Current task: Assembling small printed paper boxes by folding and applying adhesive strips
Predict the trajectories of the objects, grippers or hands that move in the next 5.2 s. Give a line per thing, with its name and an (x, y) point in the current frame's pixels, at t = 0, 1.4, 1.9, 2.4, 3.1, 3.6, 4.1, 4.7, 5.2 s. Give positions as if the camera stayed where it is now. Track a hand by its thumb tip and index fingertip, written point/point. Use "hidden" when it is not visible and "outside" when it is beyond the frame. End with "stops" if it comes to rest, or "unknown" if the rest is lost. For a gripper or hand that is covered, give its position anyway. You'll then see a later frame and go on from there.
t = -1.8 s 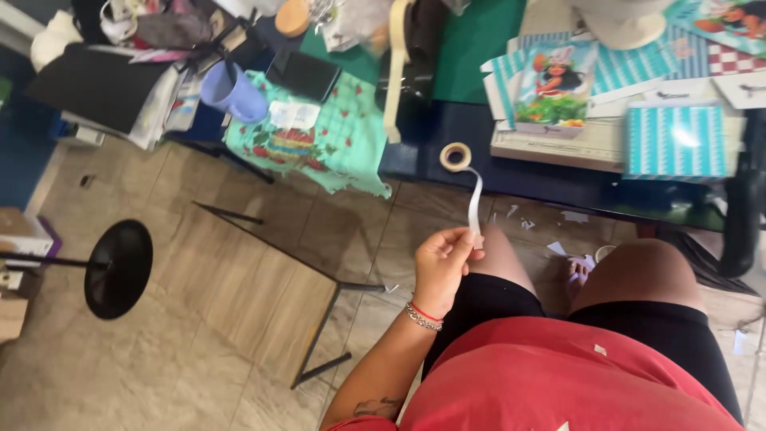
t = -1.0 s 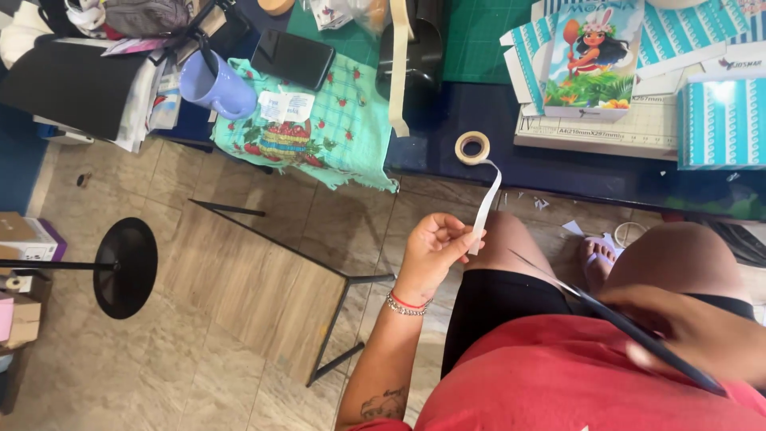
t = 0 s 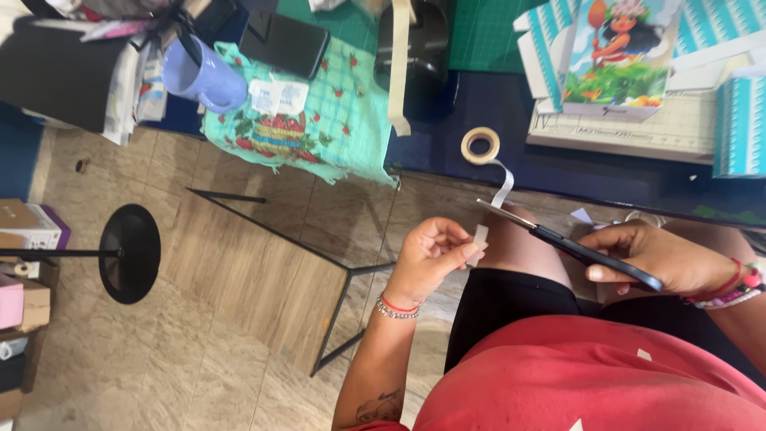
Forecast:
teal striped paper box: (743, 127) (743, 127) (743, 127) outside outside outside outside outside outside
black-handled scissors: (566, 244) outside stops
short white adhesive strip: (478, 244) outside outside outside outside outside outside outside outside
left hand: (475, 246)/(463, 239) outside outside outside outside outside outside outside outside
right hand: (588, 276)/(574, 272) outside outside outside outside outside outside outside outside

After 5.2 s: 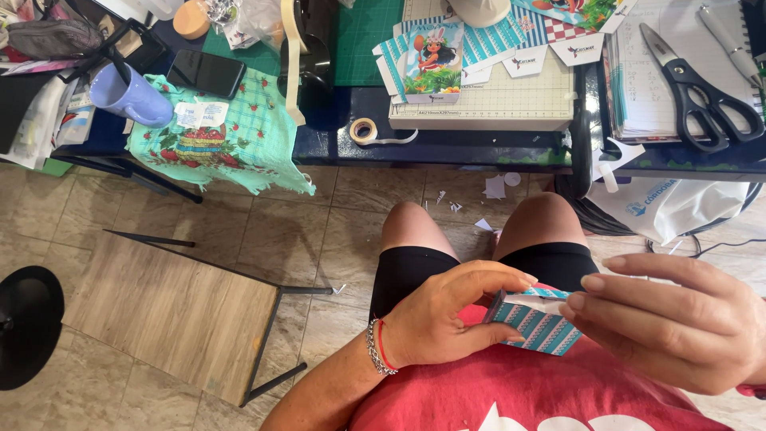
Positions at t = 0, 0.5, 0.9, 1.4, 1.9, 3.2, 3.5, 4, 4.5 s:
short white adhesive strip: (539, 303) (541, 307) (543, 309) (557, 294) (543, 297) (524, 292) (524, 292) (523, 292) (524, 300)
left hand: (517, 333)/(527, 286) (521, 336)/(529, 290) (520, 334)/(533, 287) (516, 332)/(527, 285) (506, 330)/(513, 274) (509, 333)/(521, 280) (509, 335)/(521, 281) (510, 336)/(522, 283) (512, 341)/(526, 287)
right hand: (589, 322)/(579, 305) (592, 328)/(579, 308) (610, 336)/(571, 311) (588, 299)/(572, 283) (608, 313)/(577, 296) (568, 304)/(558, 300) (566, 302)/(553, 300) (564, 310)/(553, 290) (561, 322)/(547, 297)

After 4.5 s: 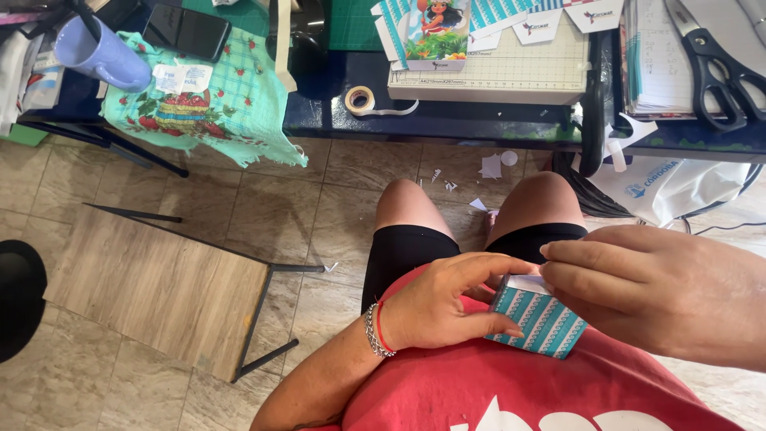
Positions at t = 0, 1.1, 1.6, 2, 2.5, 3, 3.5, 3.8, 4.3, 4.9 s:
teal striped paper box: (537, 317) (549, 331) (542, 323) (544, 326) (548, 324) (550, 310) (553, 295) (548, 295) (546, 296) (539, 295)
short white adhesive strip: (530, 284) (531, 292) (548, 297) hidden hidden hidden hidden hidden hidden hidden
left hand: (516, 326)/(533, 271) (529, 313)/(536, 304) (521, 308)/(529, 302) (522, 320)/(528, 310) (529, 341)/(511, 278) (526, 329)/(527, 292) (527, 334)/(507, 291) (536, 336)/(508, 302) (525, 326)/(521, 330) (502, 319)/(504, 341)
right hand: (569, 308)/(555, 282) (577, 327)/(558, 299) (589, 347)/(553, 307) (587, 346)/(576, 321) (578, 350)/(571, 318) (555, 346)/(554, 319) (589, 322)/(625, 312) (601, 300)/(604, 289) (596, 305)/(604, 294) (601, 303)/(616, 295)

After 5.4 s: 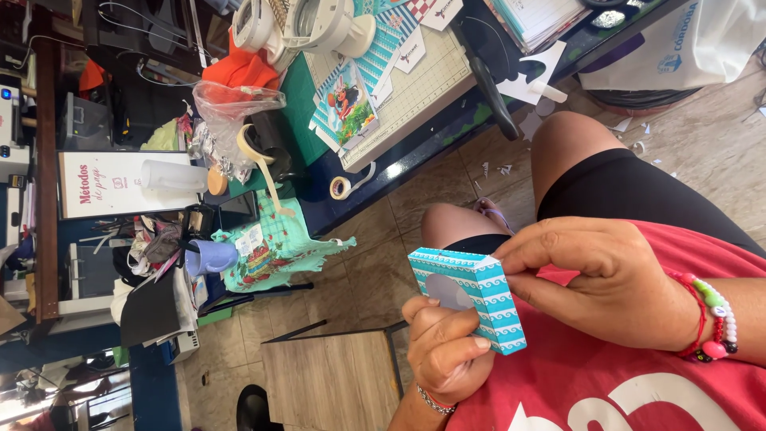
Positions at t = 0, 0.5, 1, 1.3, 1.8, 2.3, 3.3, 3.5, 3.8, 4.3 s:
teal striped paper box: (468, 299) (466, 301) (465, 299) (464, 293) (446, 271) (447, 267) (497, 296) (497, 300) (495, 306) (493, 310)
short white adhesive strip: hidden hidden hidden hidden (475, 329) (539, 313) hidden hidden hidden hidden
left hand: (487, 322)/(479, 347) (472, 335)/(484, 351) (477, 329)/(486, 350) (482, 318)/(475, 344) (468, 304)/(422, 300) (456, 304)/(420, 293) (450, 295)/(441, 271) (445, 293)/(447, 279) (451, 302)/(452, 290) (456, 308)/(454, 299)
right hand: (500, 280)/(503, 275) (499, 279)/(503, 267) (494, 273)/(505, 271) (496, 269)/(504, 266) (514, 342)/(518, 343) (542, 295)/(542, 266) (544, 293)/(528, 246) (543, 298)/(522, 256) (534, 272)/(516, 261) (530, 282)/(516, 278)

